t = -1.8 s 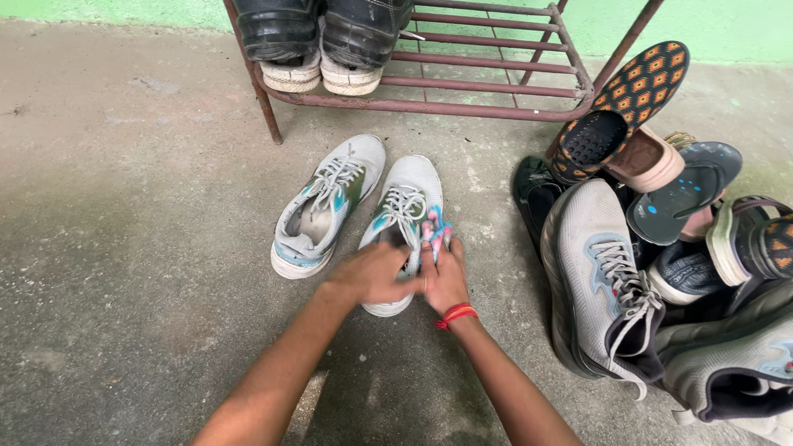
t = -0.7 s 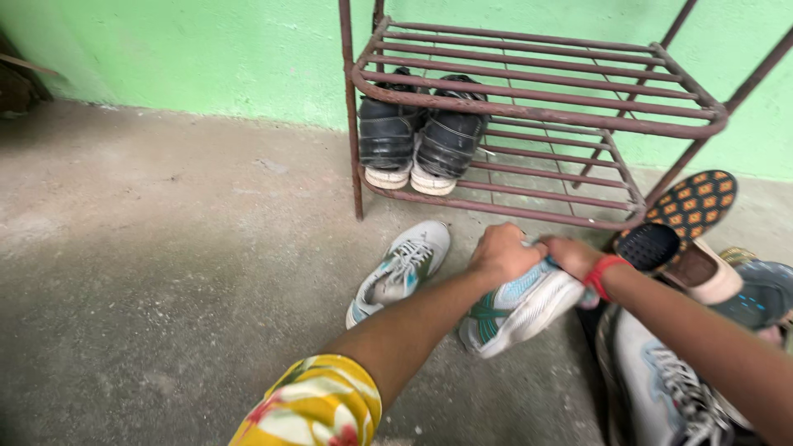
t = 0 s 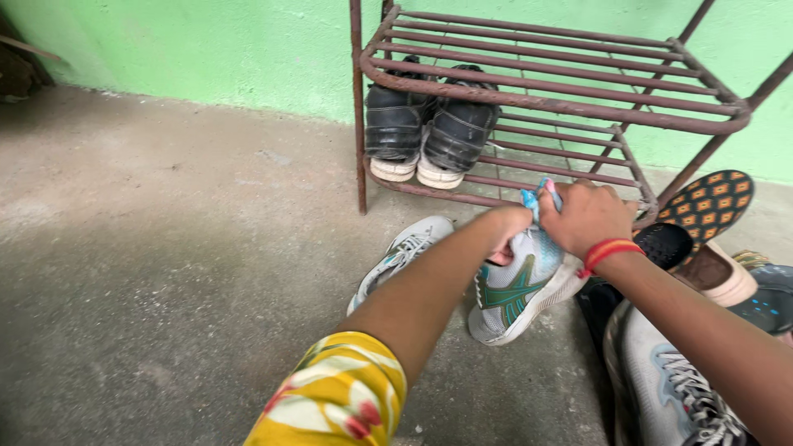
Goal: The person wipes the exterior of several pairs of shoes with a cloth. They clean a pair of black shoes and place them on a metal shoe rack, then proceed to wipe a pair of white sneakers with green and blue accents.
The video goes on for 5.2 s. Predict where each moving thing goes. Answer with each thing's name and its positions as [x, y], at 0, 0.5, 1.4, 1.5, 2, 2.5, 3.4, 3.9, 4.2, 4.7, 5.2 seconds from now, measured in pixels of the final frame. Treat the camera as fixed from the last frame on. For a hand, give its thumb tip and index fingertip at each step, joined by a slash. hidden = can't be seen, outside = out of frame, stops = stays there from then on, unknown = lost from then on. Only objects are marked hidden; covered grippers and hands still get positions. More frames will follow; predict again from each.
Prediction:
white sneaker with green and blue accents: [520, 282] [514, 281] [514, 280] [514, 277] [510, 281] [505, 281] [525, 264] [529, 288] [518, 276] stops
blue and pink cloth: [539, 198] [536, 200] [522, 197] [518, 193] [524, 198] [516, 195] [565, 176] [565, 180] [531, 202] [549, 197] [555, 177]
left hand: [544, 217]/[541, 236] [523, 214]/[521, 213] [513, 211]/[513, 221] [510, 207]/[510, 219] [508, 215]/[507, 220] [503, 215]/[502, 213] [538, 248]/[539, 238] [534, 185]/[525, 224] [507, 169]/[507, 206] [520, 172]/[513, 200] [512, 170]/[509, 193]
right hand: [541, 194]/[553, 201] [535, 220]/[546, 204] [522, 198]/[539, 202] [518, 191]/[535, 196] [518, 213]/[529, 204] [512, 220]/[524, 206] [558, 189]/[568, 173] [557, 193]/[577, 165] [528, 232]/[530, 190] [547, 216]/[555, 183] [553, 192]/[561, 163]

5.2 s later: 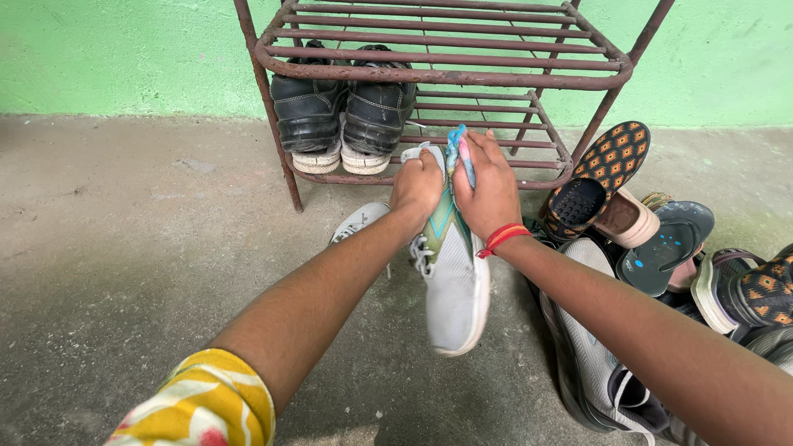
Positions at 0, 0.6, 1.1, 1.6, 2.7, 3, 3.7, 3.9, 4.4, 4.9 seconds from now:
white sneaker with green and blue accents: [452, 251] [462, 260] [442, 269] [446, 283] [435, 307] [438, 311] [416, 305] [417, 306] [415, 305] [432, 323]
blue and pink cloth: [458, 151] [464, 163] [440, 226] [446, 239] [476, 240] [464, 263] [447, 251] [431, 266] [440, 259] [449, 256]
left hand: [424, 150]/[428, 173] [437, 159]/[437, 185] [422, 165]/[421, 188] [444, 212]/[442, 243] [458, 309]/[455, 299] [463, 307]/[456, 308] [430, 291]/[428, 291] [430, 291]/[429, 288] [428, 285]/[427, 297] [421, 270]/[446, 284]
right hand: [459, 166]/[462, 136] [464, 177]/[468, 147] [421, 258]/[450, 195] [447, 270]/[434, 219] [460, 257]/[481, 236] [465, 284]/[462, 265] [447, 272]/[443, 250] [437, 293]/[430, 268] [449, 280]/[442, 254] [458, 272]/[458, 241]

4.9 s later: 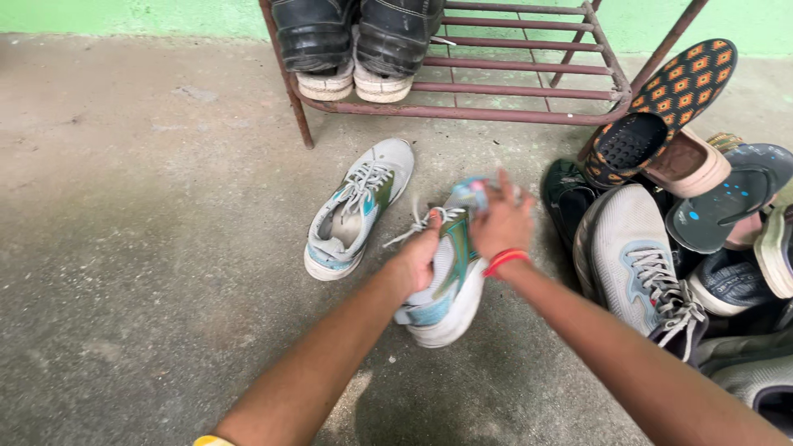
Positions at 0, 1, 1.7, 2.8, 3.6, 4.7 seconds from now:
white sneaker with green and blue accents: [446, 266] [449, 240] [435, 246] [442, 237] [429, 234] [428, 233]
blue and pink cloth: [470, 195] [446, 215] [480, 182] [372, 225] [443, 202] [462, 200]
left hand: [437, 211]/[464, 226] [420, 197]/[450, 205] [447, 226]/[448, 226] [428, 280]/[434, 265] [433, 279]/[431, 263] [437, 276]/[434, 252]
right hand: [478, 212]/[480, 179] [451, 249]/[446, 217] [490, 200]/[478, 171] [387, 231]/[377, 222] [450, 206]/[442, 198] [466, 215]/[460, 201]

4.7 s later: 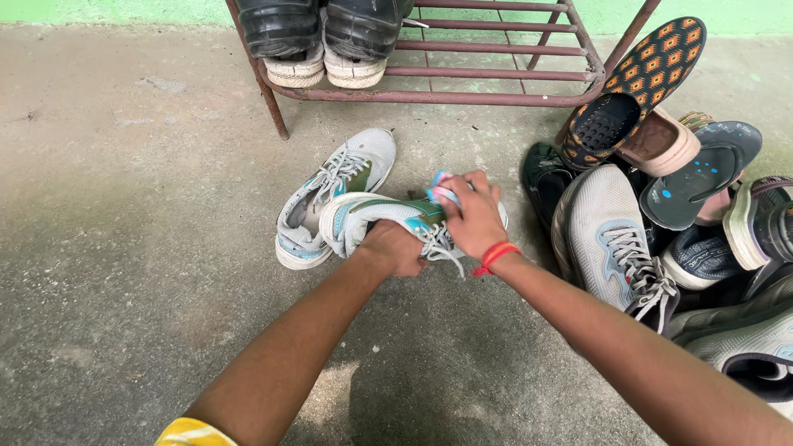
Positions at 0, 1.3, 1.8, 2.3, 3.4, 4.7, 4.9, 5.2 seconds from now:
white sneaker with green and blue accents: [409, 225] [445, 209] [422, 240] [449, 252] [431, 254] stops
blue and pink cloth: [442, 191] [454, 84] [461, 136] [492, 180] [485, 203] [410, 184] [436, 206] [412, 175]
left hand: [419, 268]/[416, 244] [428, 199]/[422, 201] [402, 223]/[390, 229] [438, 252]/[418, 239] [437, 256]/[425, 211] [422, 233]/[414, 219] [421, 238]/[415, 221] [422, 240]/[417, 221]
right hand: [446, 206]/[440, 192] [450, 99]/[453, 72] [461, 140]/[462, 127] [482, 154]/[486, 167] [469, 190]/[485, 175] [430, 208]/[412, 189] [445, 216]/[431, 203] [420, 196]/[413, 168]

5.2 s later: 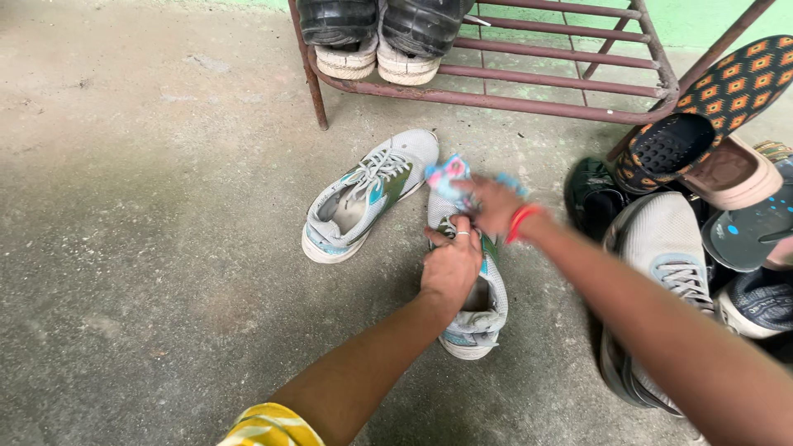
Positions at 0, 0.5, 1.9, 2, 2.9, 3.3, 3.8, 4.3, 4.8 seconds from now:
white sneaker with green and blue accents: [466, 266] [468, 270] [467, 259] [471, 264] [483, 250] stops
white sneaker with green and blue accents: [369, 195] [369, 195] [369, 195] [369, 195] [369, 195] [360, 196] [390, 229] [395, 248] [394, 243]
blue and pink cloth: [456, 181] [494, 221] [493, 202] [493, 200] [458, 178] [422, 193] [446, 208] [443, 224] [407, 196]
left hand: [460, 251]/[457, 230] [452, 262]/[457, 234] [460, 252]/[471, 197] [466, 246]/[468, 196] [445, 206]/[423, 183] [408, 209]/[357, 199] [423, 243]/[411, 244] [437, 259]/[413, 252] [437, 279]/[402, 243]
right hand: [463, 204]/[458, 174] [494, 222]/[489, 200] [482, 264]/[508, 205] [485, 257]/[508, 204] [465, 216]/[463, 179] [427, 238]/[417, 199] [443, 263]/[432, 211] [463, 244]/[452, 221] [441, 203]/[407, 179]

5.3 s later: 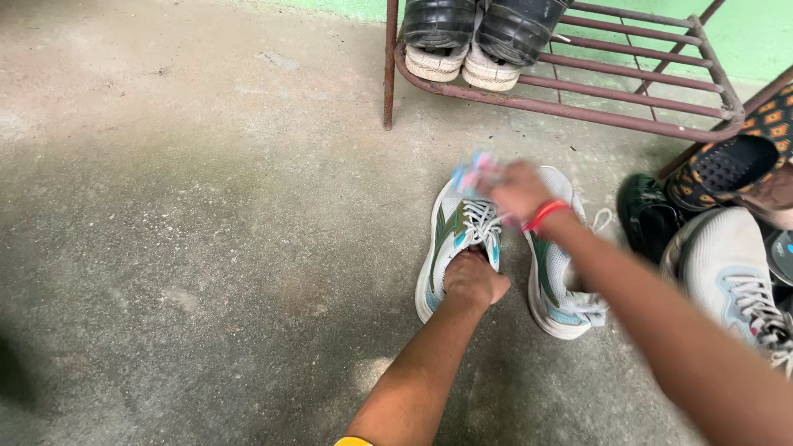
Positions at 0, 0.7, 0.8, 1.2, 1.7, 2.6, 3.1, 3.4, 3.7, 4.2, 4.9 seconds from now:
blue and pink cloth: [477, 176] [478, 191] [477, 190] [490, 160] [493, 199] [465, 164] [441, 179] [431, 205] [442, 178] [437, 189] [465, 178]
left hand: [499, 281]/[471, 272] [508, 272]/[500, 280] [509, 266]/[500, 256] [491, 238]/[503, 217] [488, 238]/[499, 215] [481, 239]/[500, 214] [480, 235]/[492, 216] [488, 236]/[501, 213] [487, 238]/[494, 225] [486, 238]/[497, 224] [486, 241]/[504, 220]
right hand: [483, 189]/[483, 175] [486, 207]/[488, 195] [485, 206]/[490, 194] [496, 186]/[495, 175] [502, 192]/[496, 195] [474, 194]/[449, 190] [457, 196]/[439, 193] [460, 217]/[434, 220] [460, 190]/[441, 185] [459, 204]/[441, 192] [482, 191]/[474, 169]

